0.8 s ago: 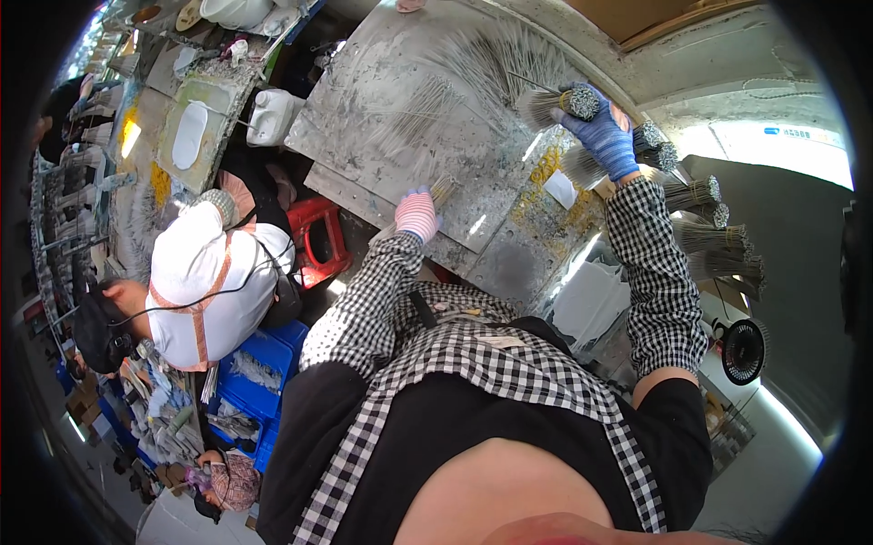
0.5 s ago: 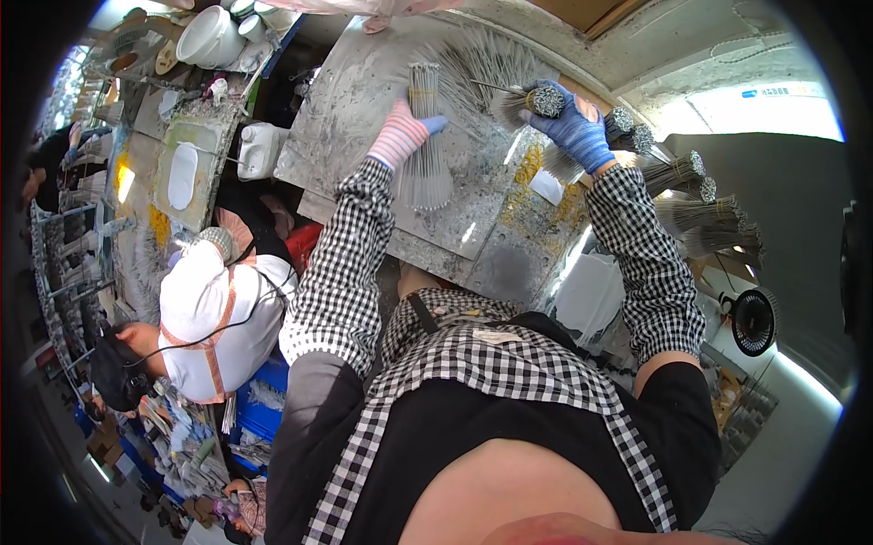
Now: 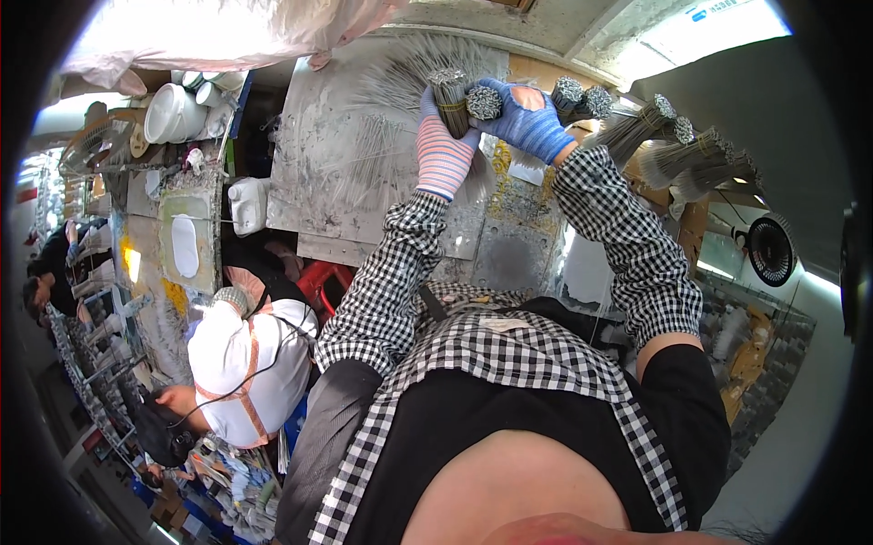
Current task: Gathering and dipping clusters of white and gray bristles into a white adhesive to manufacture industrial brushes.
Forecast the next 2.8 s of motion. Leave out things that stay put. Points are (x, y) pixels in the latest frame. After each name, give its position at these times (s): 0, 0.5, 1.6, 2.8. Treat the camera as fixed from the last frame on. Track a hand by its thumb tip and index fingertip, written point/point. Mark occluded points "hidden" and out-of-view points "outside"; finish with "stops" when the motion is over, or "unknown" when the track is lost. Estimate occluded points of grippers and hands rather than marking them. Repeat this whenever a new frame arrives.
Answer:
tied bundle of gray bristles: (483, 105) (466, 106) (498, 110) (486, 41)
tied bundle of gray bristles: (452, 106) (441, 94) (482, 93) (466, 32)
left hand: (474, 127)/(435, 84) (448, 128)/(444, 95) (487, 114)/(481, 93) (461, 39)/(452, 17)
right hand: (472, 122)/(472, 86) (467, 115)/(473, 79) (559, 108)/(565, 92) (710, 135)/(702, 129)

